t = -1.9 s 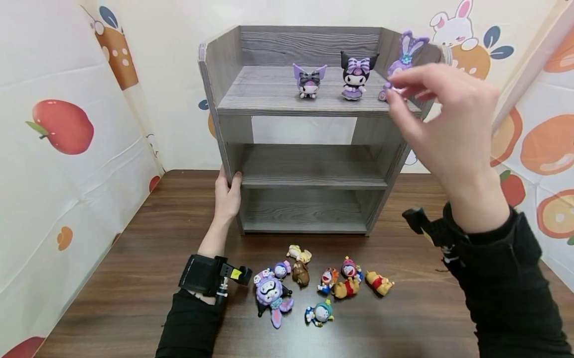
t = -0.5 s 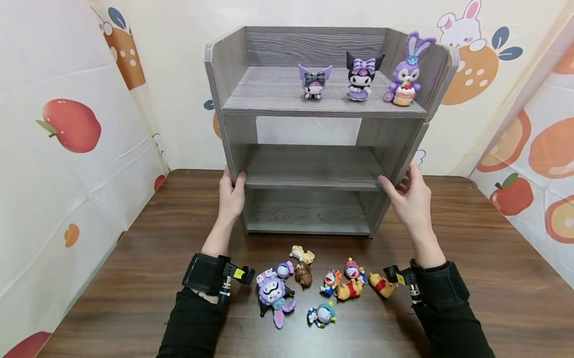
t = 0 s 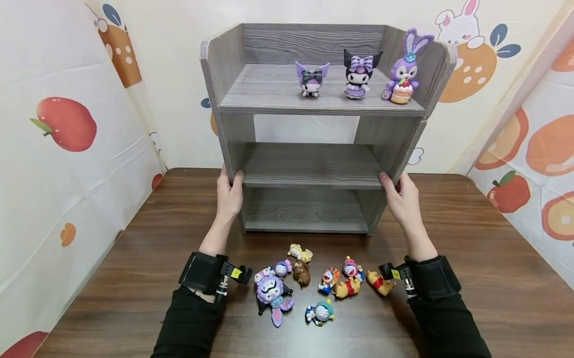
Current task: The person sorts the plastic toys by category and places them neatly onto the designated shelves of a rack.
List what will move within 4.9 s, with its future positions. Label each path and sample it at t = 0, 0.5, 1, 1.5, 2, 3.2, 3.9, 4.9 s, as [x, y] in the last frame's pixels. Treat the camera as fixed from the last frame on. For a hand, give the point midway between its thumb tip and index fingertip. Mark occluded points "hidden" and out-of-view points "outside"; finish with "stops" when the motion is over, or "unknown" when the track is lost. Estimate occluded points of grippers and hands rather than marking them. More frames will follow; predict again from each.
large Kuromi figurine in purple bunny costume: [269, 290] [269, 290] [269, 290] [269, 290] [275, 294] [280, 295] [272, 270] [263, 267]
left hand: [238, 164] [237, 163] [239, 188] [249, 226] [284, 288] [277, 300] [274, 278] [257, 271]

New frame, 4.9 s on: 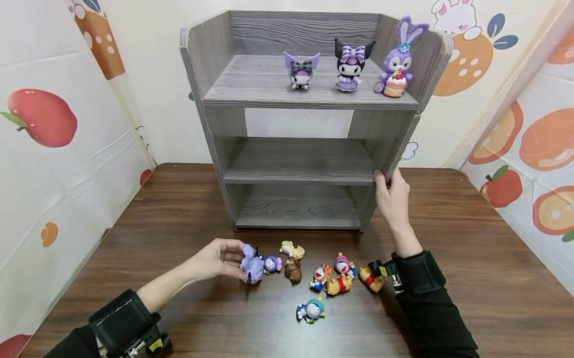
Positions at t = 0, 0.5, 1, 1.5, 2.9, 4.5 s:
large Kuromi figurine in purple bunny costume: [253, 266] [253, 268] [254, 269] [254, 269] [256, 253] [238, 63]
left hand: [247, 271] [252, 263] [256, 274] [259, 274] [257, 257] [240, 58]

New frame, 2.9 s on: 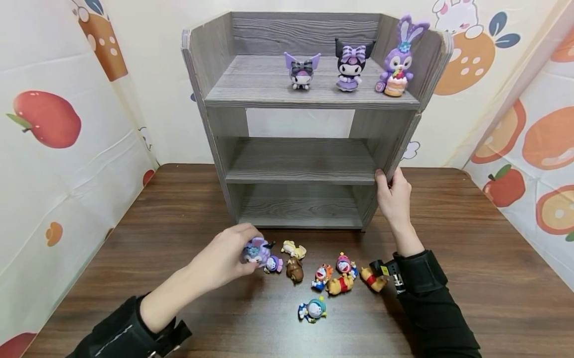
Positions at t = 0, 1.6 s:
large Kuromi figurine in purple bunny costume: [257, 253] [239, 64]
left hand: [259, 257] [241, 59]

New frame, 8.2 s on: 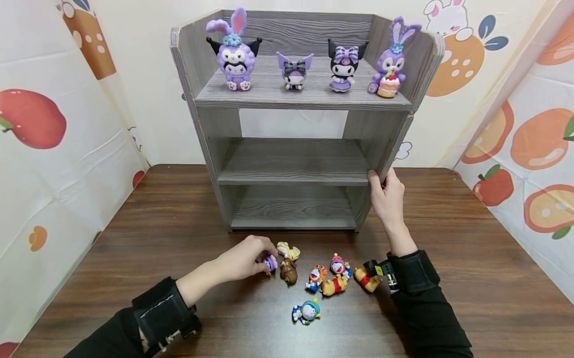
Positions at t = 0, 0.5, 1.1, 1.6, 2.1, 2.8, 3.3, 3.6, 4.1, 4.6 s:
Doraemon figurine with purple hat: [269, 263] [261, 260] [264, 265] [266, 266] [261, 247] [248, 183] [245, 162] stops
left hand: [272, 265] [262, 262] [265, 267] [266, 261] [260, 247] [249, 181] [243, 159] [242, 156] stops

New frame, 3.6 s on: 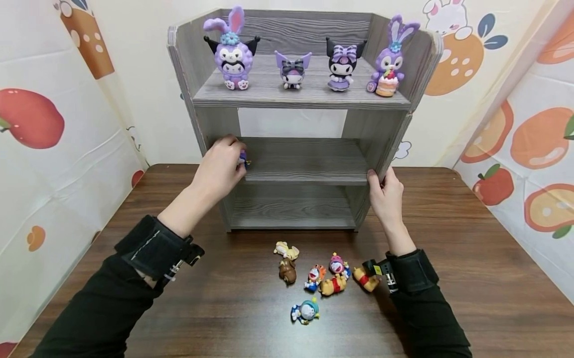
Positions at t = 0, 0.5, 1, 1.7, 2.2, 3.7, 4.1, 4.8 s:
Doraemon figurine with teal hat: [306, 310] [306, 310] [306, 310] [306, 310] [306, 310] [303, 291] [301, 267] [288, 204]
left hand: [240, 155] [239, 153] [240, 153] [270, 182] [302, 274] [301, 294] [301, 270] [286, 206]

